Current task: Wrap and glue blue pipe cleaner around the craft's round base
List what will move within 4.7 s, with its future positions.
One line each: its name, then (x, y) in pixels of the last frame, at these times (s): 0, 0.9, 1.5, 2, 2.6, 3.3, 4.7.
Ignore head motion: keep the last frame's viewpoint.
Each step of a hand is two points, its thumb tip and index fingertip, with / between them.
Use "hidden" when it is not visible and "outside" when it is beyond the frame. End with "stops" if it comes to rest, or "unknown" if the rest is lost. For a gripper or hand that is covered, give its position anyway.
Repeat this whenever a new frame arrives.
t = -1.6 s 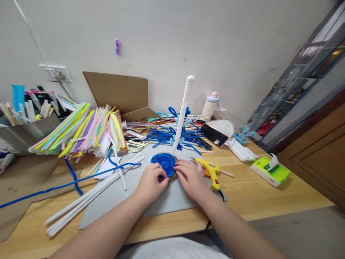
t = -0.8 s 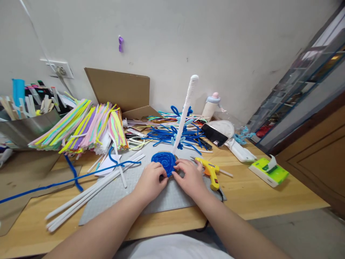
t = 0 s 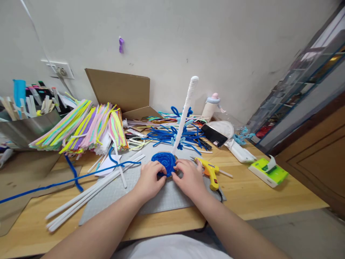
left hand: (164, 176)/(167, 176) (164, 177)/(171, 178) (166, 176)/(171, 177) (159, 171)/(163, 169) (166, 177)/(165, 175) (164, 178)/(166, 174) (163, 182)/(172, 178)

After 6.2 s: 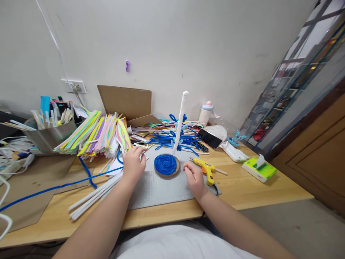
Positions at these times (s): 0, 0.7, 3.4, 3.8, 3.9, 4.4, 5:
long blue pipe cleaner: (70, 183) (68, 189) (328, 247) (340, 166) (211, 164) (177, 173) (173, 184)
left hand: (144, 155)/(147, 151) (155, 162)/(156, 164) (284, 258)/(312, 218) (177, 177)/(170, 151) (175, 180)/(170, 152) (159, 186)/(168, 164) (167, 185)/(164, 188)
right hand: (187, 169)/(186, 173) (172, 169)/(168, 169) unknown

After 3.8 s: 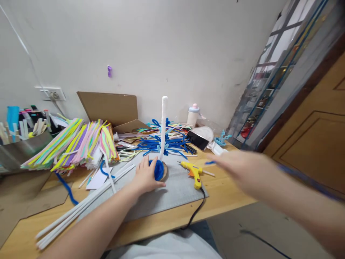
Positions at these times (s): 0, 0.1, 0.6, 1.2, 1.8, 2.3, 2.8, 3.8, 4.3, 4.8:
round craft base with blue coil and white stem: (158, 170) (158, 171) (150, 177) (147, 177) stops
long blue pipe cleaner: (294, 173) (189, 172) (160, 182) (156, 194) (164, 217) (162, 220) (163, 220) (162, 218) stops
yellow hot glue gun: (194, 170) (194, 170) (194, 170) (194, 170) (195, 173) (199, 166) (172, 190) (170, 189) (174, 187) (179, 180)
left hand: (164, 185)/(157, 158) (162, 188)/(157, 159) (145, 198)/(154, 172) (152, 196)/(149, 199) (140, 197)/(138, 199) stops
right hand: (208, 169)/(200, 163) (194, 174)/(186, 170) (165, 183)/(161, 184) (154, 196)/(154, 199) (195, 178)/(200, 181) (198, 166)/(195, 170) (168, 196)/(168, 195) (165, 194)/(165, 192) (170, 191)/(169, 190) (175, 184)/(175, 183)

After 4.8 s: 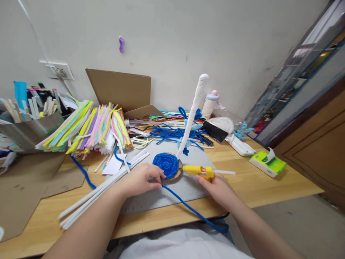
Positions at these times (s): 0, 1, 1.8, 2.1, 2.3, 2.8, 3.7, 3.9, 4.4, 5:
long blue pipe cleaner: (194, 211) (195, 212) (195, 212) (195, 212) (195, 212) (177, 189) (187, 178) (186, 180) (217, 195) (217, 195)
yellow hot glue gun: (201, 171) (197, 178) (199, 177) (213, 160) (208, 159) stops
left hand: (163, 187)/(160, 188) (163, 187)/(160, 188) (163, 188)/(160, 188) (163, 188)/(160, 188) (164, 188)/(160, 188) (170, 190)/(165, 190) (161, 176)/(167, 177) (160, 178)/(167, 177) (161, 180)/(167, 177) (168, 181)/(167, 177)
right hand: (197, 175)/(194, 173) (193, 183)/(189, 182) (196, 182)/(196, 184) (207, 160)/(207, 168) (213, 158)/(215, 165) (180, 189)/(175, 193) (179, 178)/(180, 181) stops

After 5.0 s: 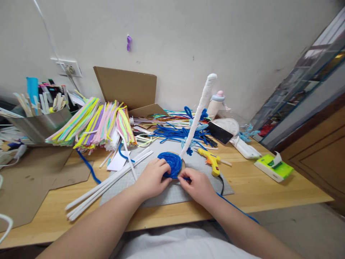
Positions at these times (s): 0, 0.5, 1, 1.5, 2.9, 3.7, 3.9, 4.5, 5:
long blue pipe cleaner: (220, 196) (186, 178) (183, 175) (184, 174) (183, 163) (184, 162) (186, 164) (189, 167) (188, 166)
left hand: (172, 179)/(170, 176) (171, 177)/(172, 176) (171, 178)/(171, 177) (170, 177)/(177, 173) (171, 177)/(177, 173) (168, 178)/(178, 173) (167, 178)/(177, 175) (165, 178)/(175, 177) (166, 176)/(174, 177)
right hand: (181, 178)/(181, 181) (181, 178)/(180, 180) (187, 173)/(187, 175) (188, 172)/(188, 175) (184, 161)/(185, 161) (183, 161)/(180, 159) (184, 164)/(181, 163) (186, 167)/(184, 165) (185, 167)/(181, 163)

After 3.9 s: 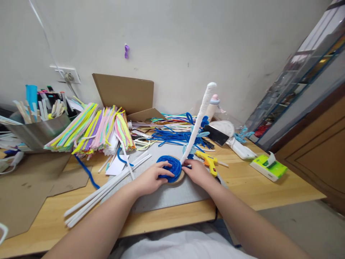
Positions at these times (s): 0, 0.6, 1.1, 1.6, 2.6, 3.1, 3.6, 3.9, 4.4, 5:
long blue pipe cleaner: (184, 166) (188, 169) (187, 169) (186, 168) (186, 168) (186, 169) (179, 175) stops
left hand: (166, 181)/(176, 177) (164, 181)/(174, 180) (165, 179)/(173, 180) (161, 181)/(171, 177) (163, 176)/(166, 178) (171, 189)/(167, 159) (176, 188)/(176, 164) (175, 192)/(177, 165) (170, 179)/(175, 173) (174, 178)/(176, 178)
right hand: (183, 167)/(180, 165) (185, 169)/(183, 168) (183, 170)/(179, 166) (184, 170)/(182, 163) (183, 170)/(182, 164) (183, 171)/(181, 165) (183, 174)/(186, 176) (183, 176)/(186, 178) (184, 176)/(186, 178) (184, 174)/(189, 179)

